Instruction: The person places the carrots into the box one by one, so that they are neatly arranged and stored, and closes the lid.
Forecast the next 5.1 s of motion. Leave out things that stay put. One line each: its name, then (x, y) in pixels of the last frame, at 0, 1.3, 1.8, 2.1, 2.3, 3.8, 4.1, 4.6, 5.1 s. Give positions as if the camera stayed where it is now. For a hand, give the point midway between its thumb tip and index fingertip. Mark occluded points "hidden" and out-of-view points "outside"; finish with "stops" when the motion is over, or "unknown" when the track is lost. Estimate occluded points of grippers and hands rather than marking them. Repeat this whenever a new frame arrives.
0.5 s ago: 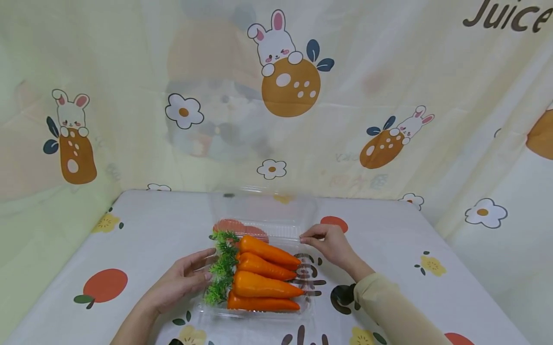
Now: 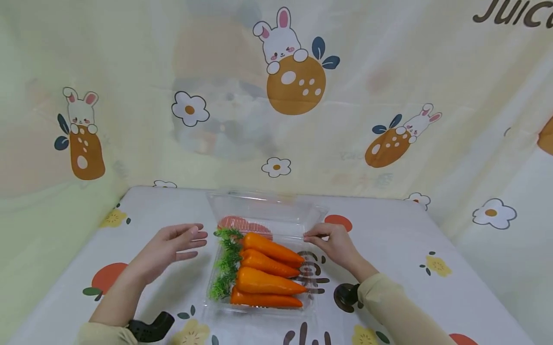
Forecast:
clear plastic clamshell box: (264, 257) (262, 270) (262, 273) stops
left hand: (214, 227) (218, 269) (213, 298) (211, 302) (217, 303) stops
right hand: (312, 237) (316, 238) (319, 241) (324, 242) (328, 246) (320, 312) stops

